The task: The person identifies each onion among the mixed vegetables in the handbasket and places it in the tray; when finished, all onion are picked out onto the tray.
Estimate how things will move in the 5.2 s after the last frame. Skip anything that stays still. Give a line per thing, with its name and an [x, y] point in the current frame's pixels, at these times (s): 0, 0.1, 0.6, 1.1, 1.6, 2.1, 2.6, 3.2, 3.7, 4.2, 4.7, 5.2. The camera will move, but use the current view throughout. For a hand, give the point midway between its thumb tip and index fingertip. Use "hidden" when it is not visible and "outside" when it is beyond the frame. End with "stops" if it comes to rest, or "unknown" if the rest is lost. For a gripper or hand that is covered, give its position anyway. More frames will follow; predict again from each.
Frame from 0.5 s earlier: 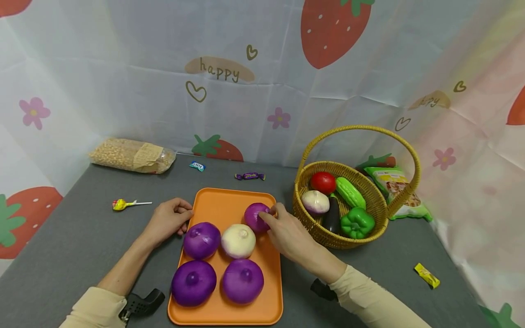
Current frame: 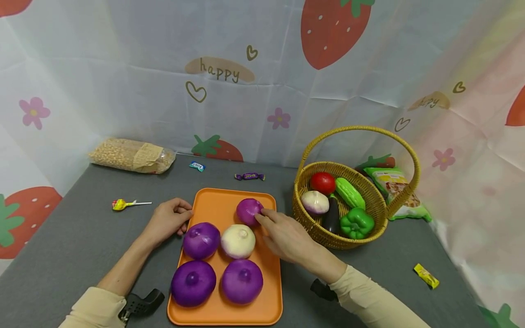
white onion with purple base: [315, 203] [315, 203] [315, 203] [315, 203] [315, 203] [315, 203] [313, 204] [314, 205] [314, 207] [314, 206] [313, 189] [287, 209]
right hand: [257, 220] [256, 221] [255, 223] [262, 217] [304, 176] [304, 192] [302, 203] [303, 204] [304, 208] [304, 204] [303, 186] [275, 210]

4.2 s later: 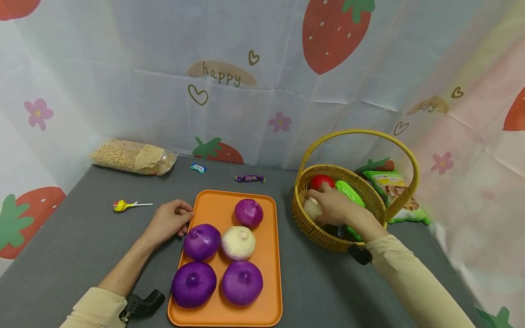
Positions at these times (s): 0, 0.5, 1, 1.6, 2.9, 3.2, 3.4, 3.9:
white onion with purple base: [314, 208] [313, 191] [287, 210] [276, 227] [262, 226] stops
right hand: [304, 206] [303, 188] [275, 212] [268, 223] [263, 223] stops

